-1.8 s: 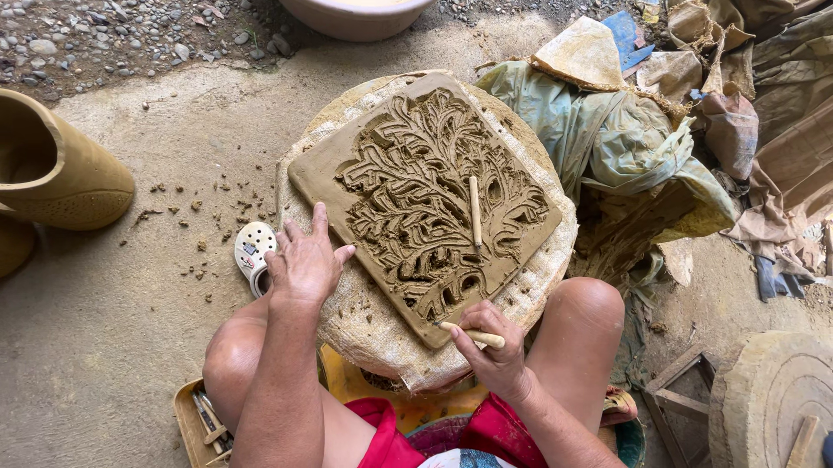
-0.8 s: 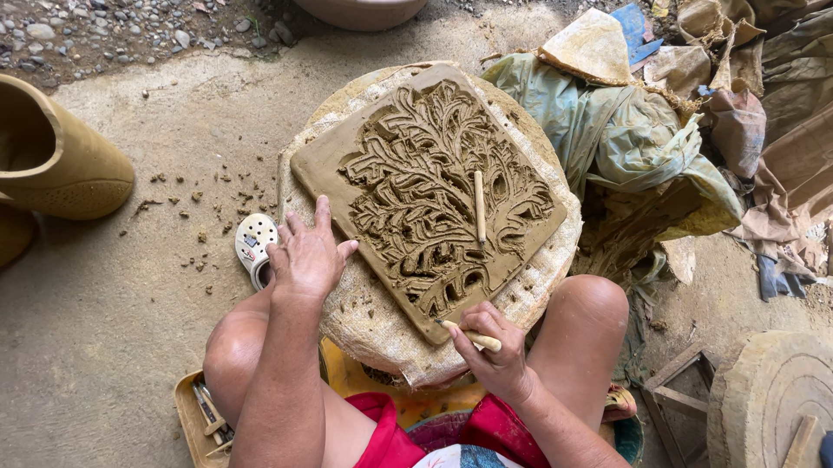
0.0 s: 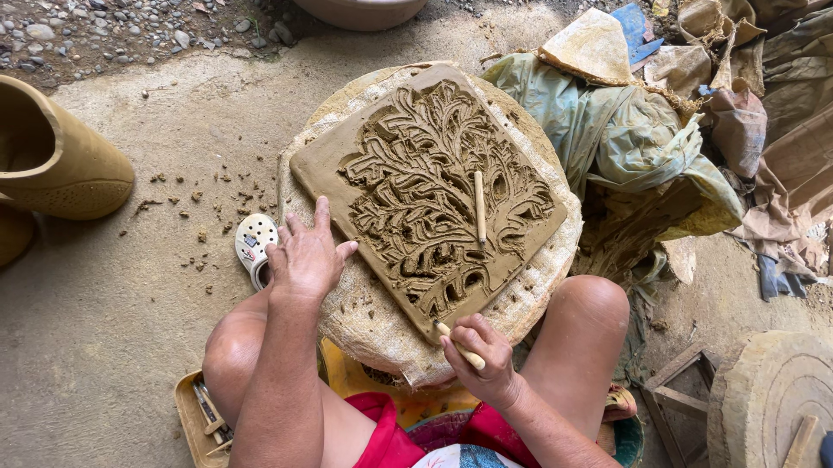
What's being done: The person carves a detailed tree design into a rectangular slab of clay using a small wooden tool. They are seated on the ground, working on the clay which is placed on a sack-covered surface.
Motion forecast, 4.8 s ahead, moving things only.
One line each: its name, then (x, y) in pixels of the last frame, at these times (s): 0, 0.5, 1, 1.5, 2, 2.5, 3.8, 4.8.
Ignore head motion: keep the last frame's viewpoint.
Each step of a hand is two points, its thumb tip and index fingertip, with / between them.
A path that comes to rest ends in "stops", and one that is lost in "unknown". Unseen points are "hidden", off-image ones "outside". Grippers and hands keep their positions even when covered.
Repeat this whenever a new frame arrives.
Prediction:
wooden carving tool with metal blade: (461, 347) (453, 356) (448, 357) (451, 355) (465, 363) (507, 284) (464, 320) (466, 312)
left hand: (355, 243)/(319, 196) (354, 244)/(318, 197) (354, 240)/(318, 195) (354, 240)/(318, 195) (355, 244)/(318, 198) (451, 284)/(457, 268) (347, 219)/(335, 195) (326, 236)/(314, 203)
right hand: (444, 335)/(450, 335) (434, 348)/(439, 344) (429, 348)/(435, 344) (430, 347)/(435, 342) (444, 353)/(450, 350) (512, 285)/(503, 277) (446, 314)/(450, 313) (449, 301)/(460, 316)

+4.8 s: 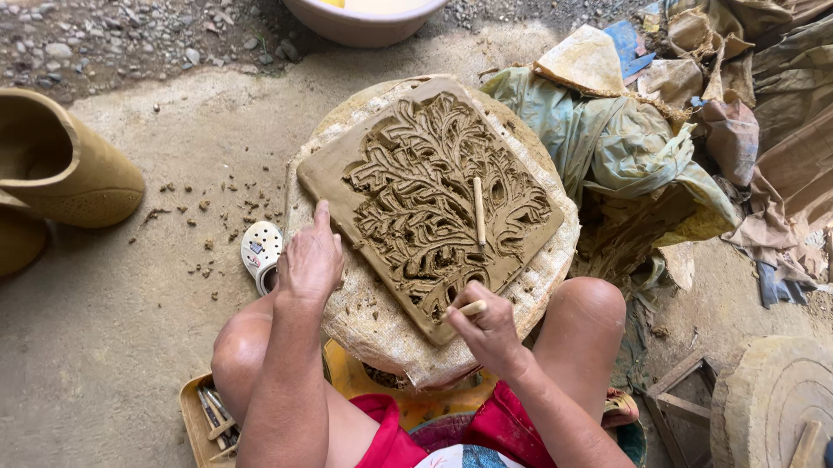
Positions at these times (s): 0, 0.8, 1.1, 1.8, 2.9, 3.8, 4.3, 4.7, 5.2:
wooden carving tool with metal blade: (467, 311) (544, 293) (492, 296) (481, 295) (488, 276) (481, 299) (474, 309) (528, 290) (491, 242)
left hand: (330, 239)/(318, 208) (404, 250)/(397, 259) (346, 236)/(325, 200) (357, 242)/(338, 208) (433, 268)/(435, 258) (371, 239)/(359, 207) (399, 252)/(384, 250) (431, 294)/(424, 291) (426, 312)/(428, 312)
right hand: (450, 301)/(460, 315) (545, 294)/(533, 289) (491, 287)/(491, 291) (482, 284)/(481, 289) (496, 275)/(487, 264) (476, 292)/(475, 296) (459, 301)/(462, 313) (516, 286)/(513, 285) (495, 243)/(484, 234)

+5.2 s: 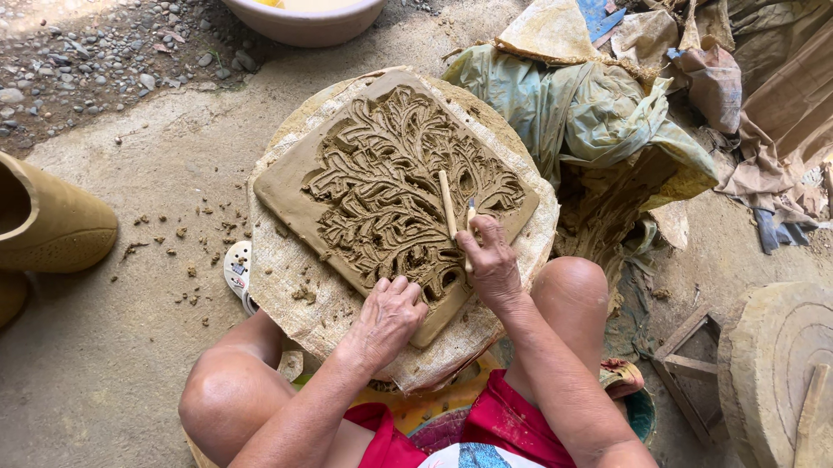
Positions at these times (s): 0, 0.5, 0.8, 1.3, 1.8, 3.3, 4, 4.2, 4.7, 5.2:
wooden carving tool with metal blade: (470, 237) (476, 241) (481, 244) (489, 250) stops
pointed wooden modeling stick: (448, 204) (459, 204) (464, 200) (456, 286) (443, 323) (427, 335) (429, 337) (426, 336) (426, 335) (453, 320)
left hand: (407, 317)/(410, 316) (385, 257)/(367, 266) (334, 232)/(324, 233) (382, 259)/(378, 265) (308, 263)/(281, 256) (322, 263)/(289, 264) (322, 266)/(288, 261) (322, 266)/(290, 260) (323, 268)/(289, 260) (400, 283)/(402, 274)
right hand: (473, 238)/(461, 230) (448, 214)/(460, 211) (460, 208)/(469, 191) (459, 291)/(458, 280) (437, 315)/(442, 321) (416, 329)/(422, 325) (420, 326)/(426, 328) (416, 326)/(421, 328) (418, 326)/(422, 323) (447, 316)/(448, 305)

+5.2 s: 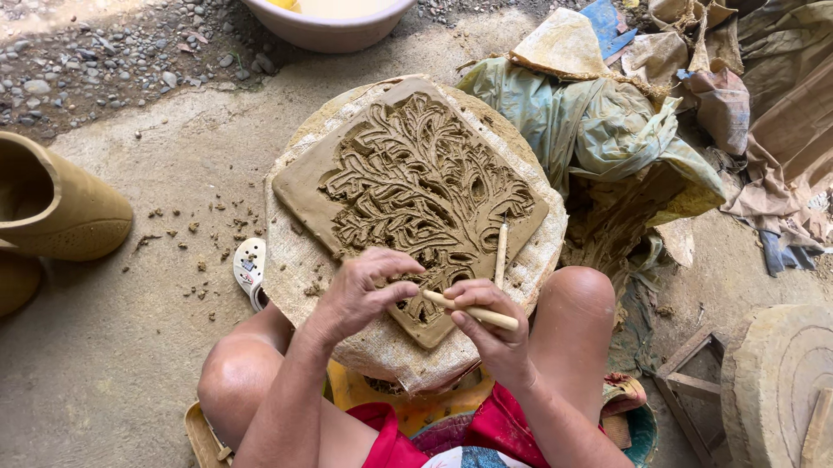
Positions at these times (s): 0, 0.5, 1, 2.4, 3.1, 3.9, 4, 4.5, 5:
pointed wooden modeling stick: (470, 309) (484, 307) (458, 309) (443, 296) (459, 296) (454, 304) (451, 303) (441, 309) (440, 311)
left hand: (411, 282)/(413, 273) (425, 291)/(421, 285) (313, 235)/(313, 228) (335, 237)/(278, 208) (405, 269)/(400, 247) (370, 253)/(364, 239) stops
right hand: (458, 314)/(459, 303) (476, 311)/(475, 297) (439, 306)/(445, 315) (427, 294)/(442, 306) (448, 299)/(448, 294) (437, 298)/(445, 308) (433, 298)/(443, 308) (424, 301)/(438, 313) (423, 304)/(437, 316)

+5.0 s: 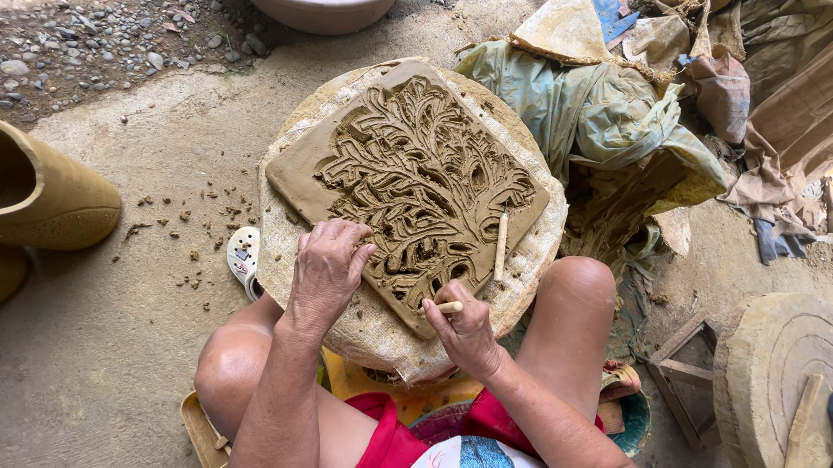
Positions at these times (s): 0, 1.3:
right hand: (426, 301)/(439, 312) (448, 301)/(446, 306)

